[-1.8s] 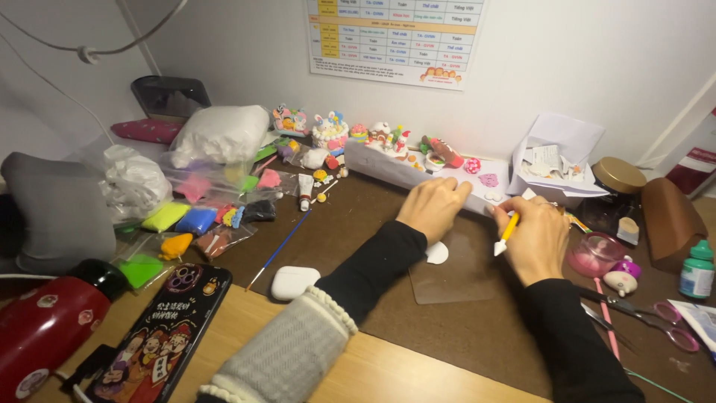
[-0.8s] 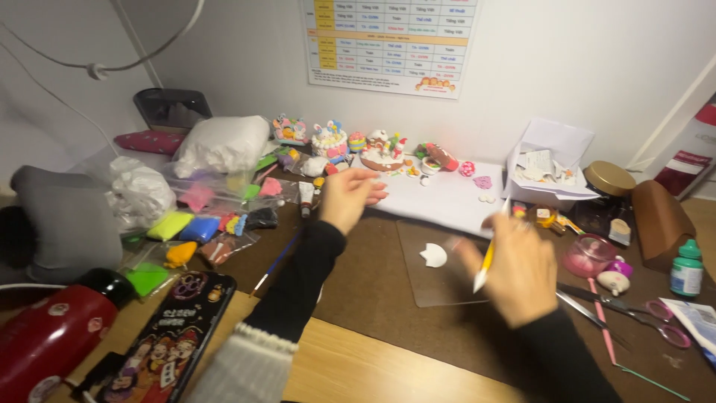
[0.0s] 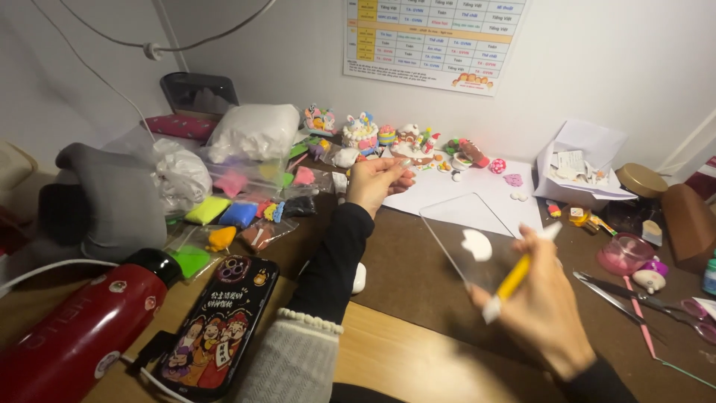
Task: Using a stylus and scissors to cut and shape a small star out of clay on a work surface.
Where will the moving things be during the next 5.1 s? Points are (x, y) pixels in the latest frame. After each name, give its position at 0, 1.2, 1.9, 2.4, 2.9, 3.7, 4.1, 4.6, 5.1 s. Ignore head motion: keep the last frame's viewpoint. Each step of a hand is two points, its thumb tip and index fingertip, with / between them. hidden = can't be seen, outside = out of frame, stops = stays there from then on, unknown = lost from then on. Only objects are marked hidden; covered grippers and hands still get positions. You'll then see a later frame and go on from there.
yellow sculpting tool with white tips: (515, 276) (525, 262) (524, 269) (523, 270) (529, 273) (482, 300) stops
clear acrylic plate: (474, 244) (449, 268) (450, 270) (453, 268) stops
flat white clay piece (star): (477, 244) (450, 254) stops
left hand: (406, 166)/(408, 165) (414, 187)/(424, 190) (434, 238)/(421, 234) (437, 233)/(423, 230) stops
right hand: (471, 295)/(515, 253) (487, 258)/(486, 248) (485, 266)/(485, 261) (486, 265)/(484, 260) (494, 262)/(495, 260) (461, 280)/(474, 294) stops

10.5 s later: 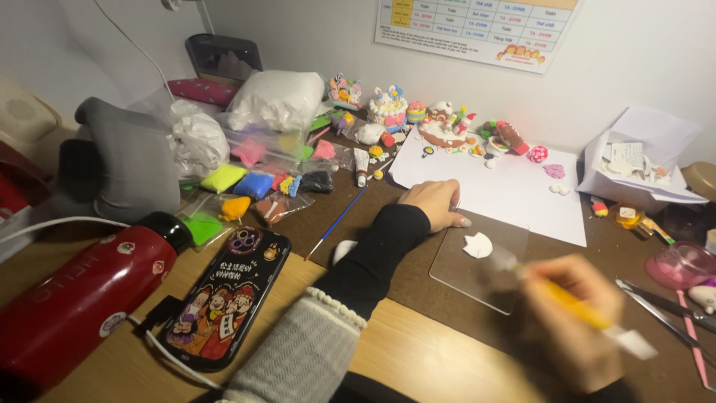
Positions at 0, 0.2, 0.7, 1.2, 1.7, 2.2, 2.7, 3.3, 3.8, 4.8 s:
yellow sculpting tool with white tips: (568, 302) (581, 239) (561, 235) (573, 236) (546, 291) (538, 289) (580, 250) (583, 248) (580, 244) (611, 237)
clear acrylic plate: (479, 260) (479, 260) (483, 261) (483, 261) (488, 260) (487, 262) (489, 262) (487, 263) (486, 263) (495, 262)
left hand: (467, 222)/(450, 206) (468, 220)/(439, 211) (478, 216)/(464, 214) (476, 216)/(459, 214) (478, 216)/(459, 213) (478, 217)/(460, 213) (478, 226)/(468, 224) (479, 220)/(485, 214) (479, 220)/(485, 213) (494, 220)/(507, 217)
right hand: (526, 278)/(530, 277) (550, 242)/(541, 232) (518, 229)/(522, 231) (537, 240)/(543, 246) (515, 264)/(534, 289) (509, 261)/(527, 288) (545, 248)/(544, 245) (542, 247)/(545, 253) (536, 246)/(543, 246) (575, 232)/(581, 237)

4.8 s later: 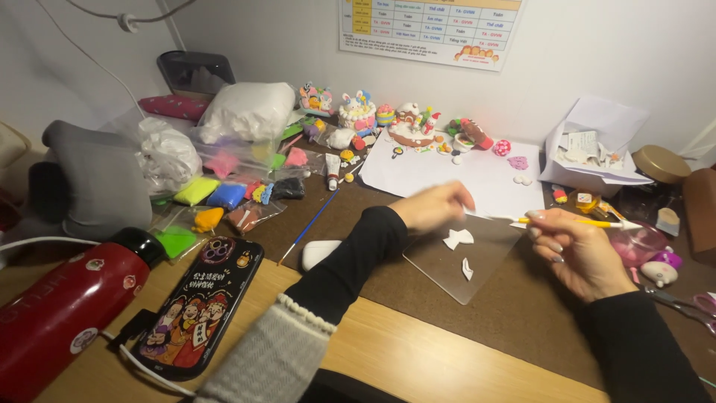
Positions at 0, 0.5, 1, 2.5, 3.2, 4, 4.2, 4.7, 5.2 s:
yellow sculpting tool with white tips: (565, 222) (585, 221) (505, 278) (503, 215) (503, 214) (523, 239) (536, 238) (513, 261) (518, 258)
clear acrylic plate: (462, 253) (462, 253) (450, 254) (445, 254) (446, 255) (437, 249) (445, 248) stops
flat white clay piece (star): (458, 238) (458, 238) (453, 243) (441, 246) (441, 246) (441, 237) stops
left hand: (458, 213)/(470, 210) (460, 243)/(462, 246) (389, 164)/(397, 145) (431, 220)/(429, 216) (431, 226)/(430, 219) (436, 222)/(425, 214) stops
right hand: (533, 219)/(539, 224) (548, 213)/(547, 212) (462, 275)/(493, 258) (478, 214)/(478, 227) (477, 215)/(479, 225) (490, 228)/(498, 242) (495, 222)/(512, 244) (477, 244)/(490, 262) (479, 246)/(494, 263)

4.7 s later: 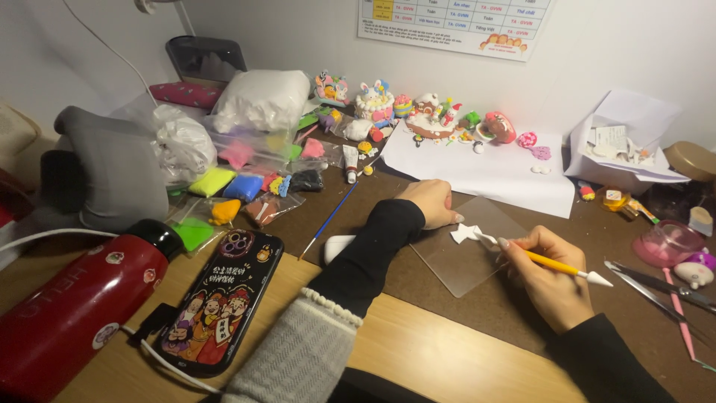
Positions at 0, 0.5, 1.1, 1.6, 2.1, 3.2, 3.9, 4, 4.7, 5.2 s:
yellow sculpting tool with white tips: (543, 260) (547, 257) (546, 256) (571, 256) (557, 224) (612, 299) (569, 324) (564, 327) (564, 330) (567, 334)
clear acrylic plate: (467, 245) (467, 245) (469, 245) (473, 244) (473, 244) (498, 276) (503, 263) stops
flat white clay piece (star): (465, 233) (465, 233) (465, 233) (465, 233) (465, 233) (490, 272) (499, 262) stops
left hand: (461, 219)/(445, 211) (459, 220)/(444, 210) (455, 217)/(445, 212) (472, 189)/(461, 191) (459, 174)/(473, 185) (480, 241)/(469, 222) (485, 245)/(459, 240) stops
right hand: (504, 242)/(518, 261) (504, 243)/(521, 261) (511, 243)/(513, 246) (527, 227)/(529, 234) (537, 213)/(545, 222) (561, 276)/(563, 281) (531, 298)/(535, 303) (532, 301)/(535, 307) (535, 302)/(538, 310) (532, 307)/(553, 326)

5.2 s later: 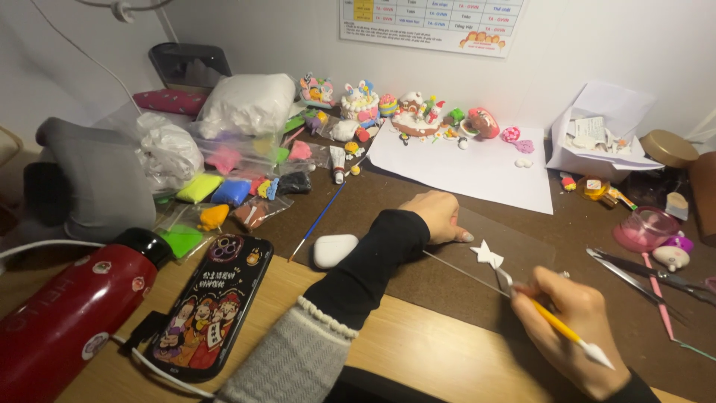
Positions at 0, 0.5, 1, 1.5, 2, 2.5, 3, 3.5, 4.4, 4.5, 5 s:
yellow sculpting tool with white tips: (553, 320) (572, 229) (568, 231) (571, 233) (578, 234) (607, 223) (598, 216) (535, 287) (476, 250) (486, 253) (486, 262)
clear acrylic plate: (490, 256) (490, 257) (486, 256) (487, 256) (487, 257) (487, 257) (487, 257) (489, 259) (469, 260) (467, 261) (469, 266)
flat white clay piece (star): (486, 254) (486, 254) (486, 254) (486, 254) (486, 254) (486, 254) (486, 254) (495, 260) (464, 249) (465, 248) (469, 255)
left hand: (471, 239)/(446, 232) (471, 240)/(446, 234) (470, 238)/(445, 233) (470, 239)/(444, 232) (469, 214)/(454, 214) (503, 214)/(502, 225) (474, 216)/(492, 215) (432, 198)/(456, 180) (423, 159)/(432, 163) (429, 172)/(427, 173) (376, 170)/(372, 151)
right hand: (519, 296)/(540, 314) (543, 238)/(531, 240) (535, 242)/(523, 243) (534, 244)/(527, 245) (538, 245)/(534, 246) (564, 230)/(562, 234) (551, 212)/(550, 209) (501, 303)/(513, 241) (448, 274)/(481, 214) (448, 294)/(494, 205) (457, 318)/(486, 223)

